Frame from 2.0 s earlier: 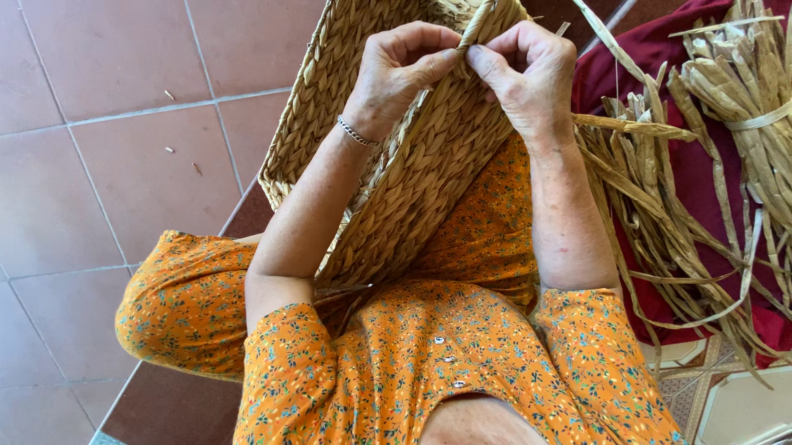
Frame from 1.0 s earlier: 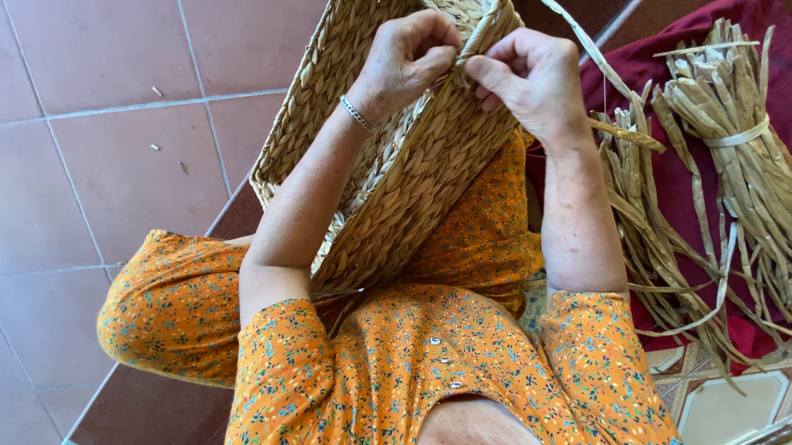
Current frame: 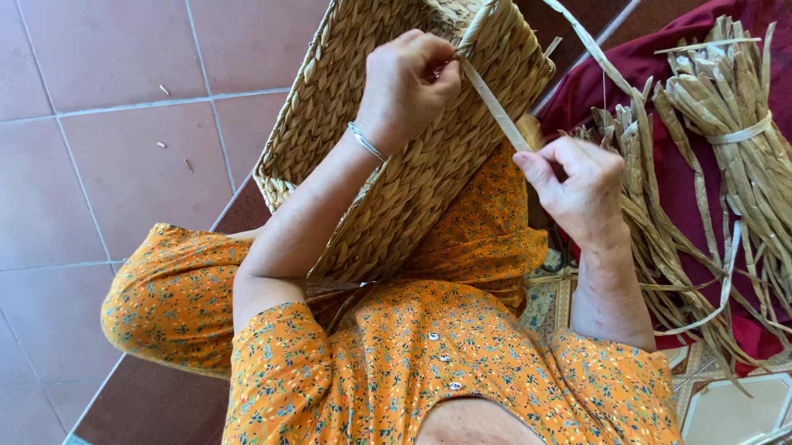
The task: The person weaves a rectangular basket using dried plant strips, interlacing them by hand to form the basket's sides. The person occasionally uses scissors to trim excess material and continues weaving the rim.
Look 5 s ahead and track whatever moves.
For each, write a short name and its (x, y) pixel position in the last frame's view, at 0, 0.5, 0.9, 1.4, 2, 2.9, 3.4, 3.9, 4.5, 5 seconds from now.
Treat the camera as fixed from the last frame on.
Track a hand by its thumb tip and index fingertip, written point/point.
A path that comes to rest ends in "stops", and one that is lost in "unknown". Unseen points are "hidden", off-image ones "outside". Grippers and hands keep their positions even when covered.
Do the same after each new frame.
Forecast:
rectangular woven basket: (406, 158) (410, 156) (404, 139) (395, 125) (396, 126) (396, 136) stops
dried plant weaving strip: (497, 111) (473, 146) (389, 131) (357, 39) (346, 42) (353, 103) (354, 101) (361, 104) (384, 109) (423, 86)
left hand: (452, 59)/(453, 49) (457, 86)/(446, 58) (430, 52)/(443, 67) (261, 3)/(265, 11) (219, 31)/(216, 26) (436, 62)/(431, 50) (434, 62)/(437, 53) (438, 72)/(438, 64) (441, 67)/(442, 57) (449, 69)/(446, 65)
right hand: (514, 157)/(537, 165) (462, 196)/(481, 204) (443, 106)/(453, 74) (454, 76)/(485, 0) (456, 89)/(488, 3) (451, 84)/(487, 6) (456, 84)/(487, 6) (453, 85)/(486, 8) (455, 89)/(488, 77) (460, 86)/(472, 95)

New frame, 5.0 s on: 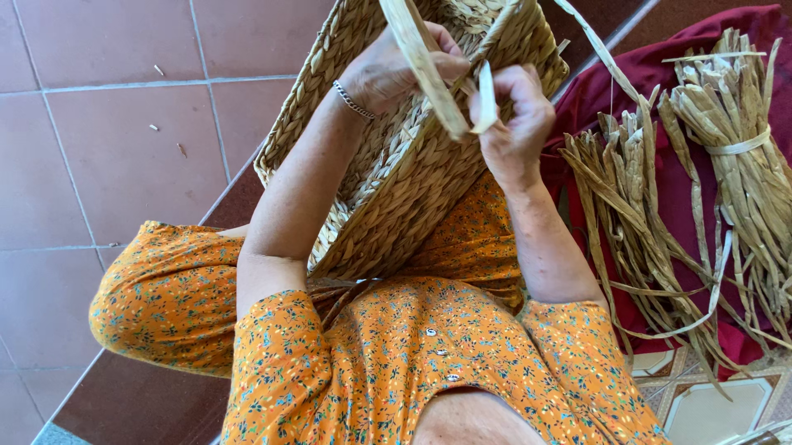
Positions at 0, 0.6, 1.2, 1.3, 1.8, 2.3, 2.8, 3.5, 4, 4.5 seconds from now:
rectangular woven basket: (402, 133) (408, 133) (414, 154) (417, 160) (415, 138) (412, 124) (405, 118) stops
dried plant weaving strip: (433, 84) (532, 154) (518, 155) (505, 135) (482, 107) (481, 103) (473, 116) (379, 40) (389, 39) (398, 39)
left hand: (461, 69)/(458, 64) (457, 75)/(455, 54) (489, 71)/(452, 64) (486, 63)/(456, 57) (485, 69)/(457, 62) (480, 61)/(459, 69) (466, 80)/(454, 68) outside unknown
right hand: (471, 86)/(482, 96) (619, 221)/(618, 220) (574, 168)/(577, 153) (532, 140)/(537, 119) (477, 114)/(487, 123) (484, 128)/(492, 139) (482, 145)/(477, 159) (464, 70)/(494, 4) (463, 90)/(508, 4) (460, 95)/(510, 5)

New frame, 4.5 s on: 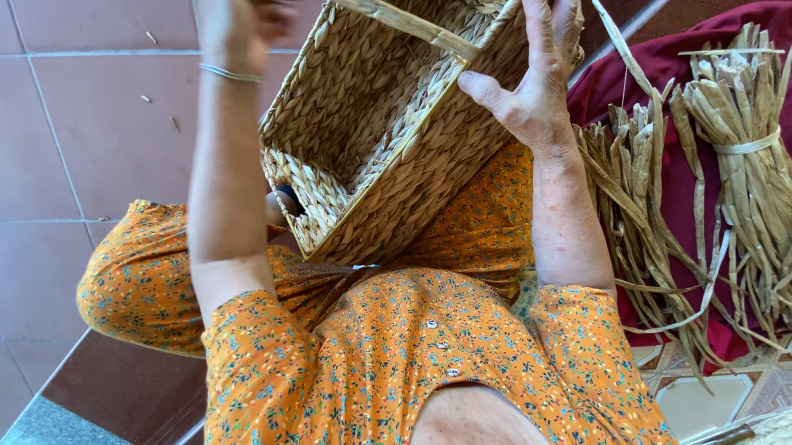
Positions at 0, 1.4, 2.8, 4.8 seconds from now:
dried plant weaving strip: (402, 21) (467, 47) (506, 146) hidden
left hand: outside (460, 72)/(452, 64) (455, 59)/(465, 54) unknown
right hand: (465, 86)/outside (469, 83)/outside (566, 221)/(578, 203) (468, 90)/outside

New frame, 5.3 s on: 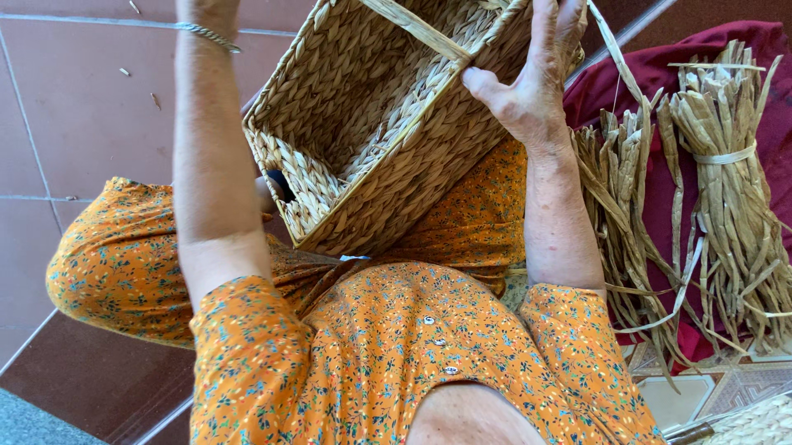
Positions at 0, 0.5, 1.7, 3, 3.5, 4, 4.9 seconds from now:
rectangular woven basket: (406, 99) (405, 99) (403, 105) (413, 122) (412, 102) stops
dried plant weaving strip: hidden (441, 27) (483, 24) (490, 153) (464, 98) (473, 102) hidden
right hand: (480, 83)/outside (484, 82)/outside (468, 80)/(495, 66) (521, 177)/(526, 150) (458, 116)/(465, 134) (468, 130)/(469, 142) (473, 64)/outside

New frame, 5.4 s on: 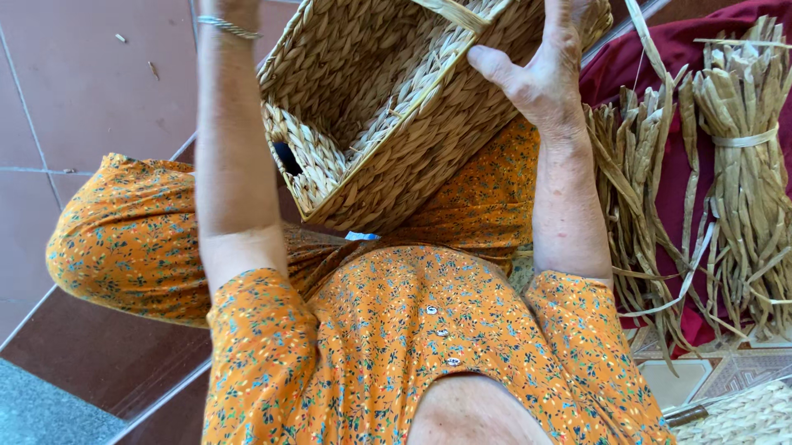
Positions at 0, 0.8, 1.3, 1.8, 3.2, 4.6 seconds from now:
dried plant weaving strip: hidden (462, 17) (488, 24) (506, 21) (501, 133) (472, 106)
right hand: (476, 59)/outside (482, 59)/outside (477, 63)/outside (472, 64)/outside (538, 214)/(543, 210) (467, 135)/(473, 147)

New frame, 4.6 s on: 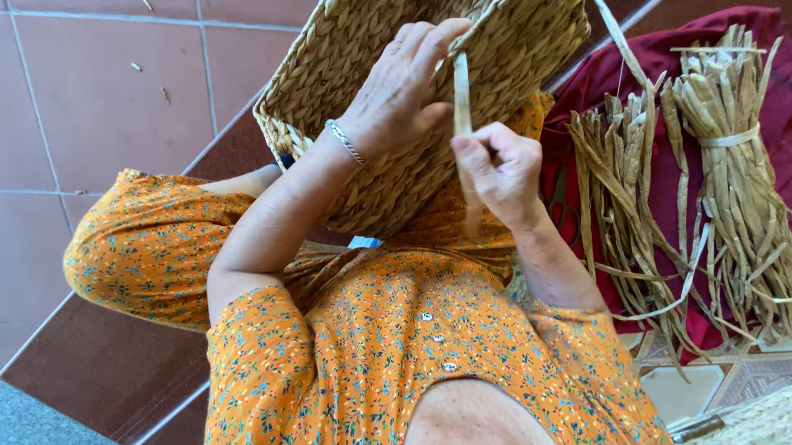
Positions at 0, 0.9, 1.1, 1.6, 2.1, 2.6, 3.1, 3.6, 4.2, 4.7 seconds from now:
rectangular woven basket: (415, 87) (414, 89) (414, 93) (413, 102) (410, 106) (410, 105) (408, 107) (414, 108) (413, 95) (413, 96)
dried plant weaving strip: (463, 117) hidden hidden (446, 39) (450, 41) (474, 41) (448, 50) (469, 164) (455, 172) (461, 179)
right hand: (459, 145)/(465, 156) (463, 81)/(472, 26) (468, 82)/(473, 38) (464, 80)/(478, 39) (461, 82)/(479, 30) (462, 87)/(472, 77) (480, 110)/(481, 116) (491, 248)/(498, 243) (450, 142)/(462, 133) (452, 155)/(455, 161)

